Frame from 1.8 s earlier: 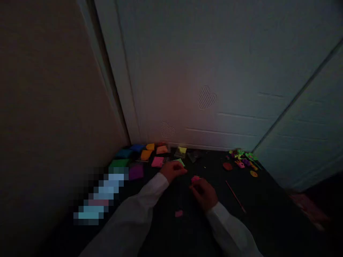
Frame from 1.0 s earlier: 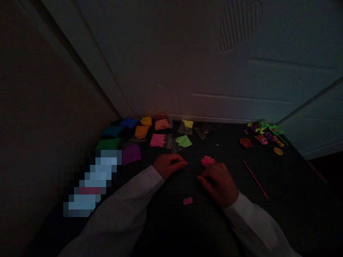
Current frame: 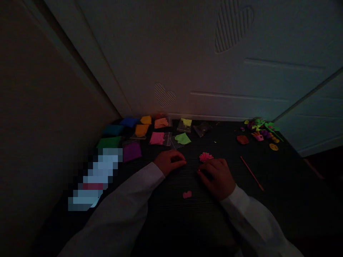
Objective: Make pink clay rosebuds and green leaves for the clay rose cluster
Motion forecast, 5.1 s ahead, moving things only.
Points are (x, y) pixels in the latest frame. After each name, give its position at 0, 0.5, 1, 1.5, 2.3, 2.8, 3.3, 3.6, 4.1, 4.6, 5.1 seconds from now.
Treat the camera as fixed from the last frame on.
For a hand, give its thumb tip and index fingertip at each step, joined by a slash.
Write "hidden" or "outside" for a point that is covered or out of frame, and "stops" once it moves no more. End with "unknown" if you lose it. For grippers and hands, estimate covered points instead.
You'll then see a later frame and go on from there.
left hand: (187, 163)/(185, 162) (191, 170)/(191, 167) (191, 171)/(192, 166) (190, 170)/(191, 167) (191, 171)/(190, 169) (189, 170)/(188, 167) (189, 170)/(188, 166) (189, 169)/(188, 166) (190, 169)/(188, 167) (190, 167)/(190, 163) (186, 161)/(187, 158)
right hand: (201, 173)/(199, 170) (200, 176)/(199, 174) (199, 180)/(196, 175) (203, 185)/(197, 175) (198, 181)/(196, 179) (199, 180)/(196, 178) (202, 189)/(197, 179) (202, 193)/(197, 179) (200, 194)/(195, 180) (201, 183)/(199, 178) (194, 172)/(192, 170)

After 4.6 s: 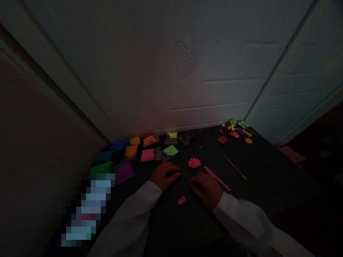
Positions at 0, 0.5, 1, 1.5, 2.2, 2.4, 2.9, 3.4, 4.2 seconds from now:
left hand: (180, 174)/(180, 171) (175, 170)/(177, 167) (173, 164)/(174, 160) (173, 167)/(175, 162) (177, 170)/(174, 161) (176, 168)/(173, 160) (175, 168)/(170, 160) (180, 176)/(173, 165) (182, 178)/(178, 165)
right hand: (192, 186)/(190, 182) (183, 177)/(182, 176) (183, 166)/(180, 165) (183, 169)/(180, 168) (181, 174)/(175, 169) (182, 173)/(175, 165) (187, 169)/(182, 164) (186, 176)/(182, 172) (185, 177)/(183, 172)

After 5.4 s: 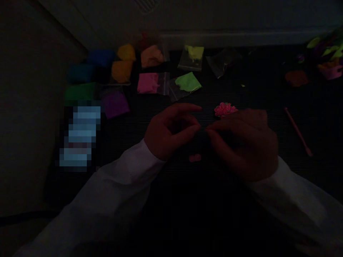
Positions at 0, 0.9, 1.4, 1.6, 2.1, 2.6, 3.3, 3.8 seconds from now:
small pink clay piece: (206, 129) (212, 156) (211, 156) (211, 156) (210, 155) (211, 155) (212, 156) (225, 151)
left hand: (197, 132)/(200, 110) (181, 111)/(184, 104) (183, 111)/(186, 105) (183, 112)/(187, 107) (183, 110)/(187, 108) (184, 111)/(188, 109) (183, 110)/(189, 111) (186, 113)/(191, 110)
right hand: (211, 136)/(210, 132) (221, 159)/(216, 146) (218, 180)/(208, 165) (217, 182)/(209, 170) (218, 173)/(211, 156) (217, 173)/(211, 157) (219, 173)/(211, 157) (230, 160)/(227, 153)

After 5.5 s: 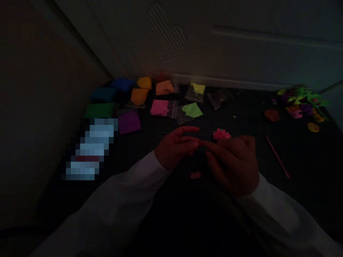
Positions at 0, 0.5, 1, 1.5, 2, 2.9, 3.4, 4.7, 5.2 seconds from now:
small pink clay piece: (200, 143) (201, 145) (202, 146) (204, 147) stops
left hand: (200, 146)/(198, 130) (200, 148)/(199, 130) (202, 149)/(201, 132) (204, 153)/(202, 132) (201, 151)/(199, 131) (204, 152)/(202, 133) stops
right hand: (209, 156)/(203, 143) (209, 156)/(201, 144) (207, 152)/(205, 144) (209, 152)/(206, 146) (212, 153)/(208, 146) (210, 154)/(208, 150) (207, 155)/(205, 148) stops

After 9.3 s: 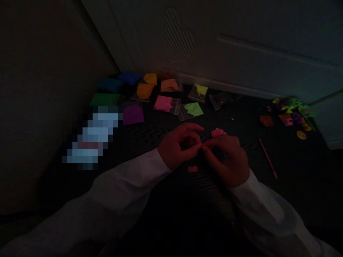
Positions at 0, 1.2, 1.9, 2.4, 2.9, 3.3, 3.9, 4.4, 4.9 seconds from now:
left hand: (201, 147)/(203, 130) (201, 148)/(203, 129) (200, 148)/(202, 132) (201, 147)/(201, 122) stops
right hand: (206, 149)/(204, 147) (205, 150)/(204, 147) (205, 150)/(203, 147) (207, 147)/(207, 144) (208, 146)/(207, 144) (210, 147)/(209, 142) (206, 147)/(205, 140) (207, 146)/(204, 142) (207, 145)/(205, 136)

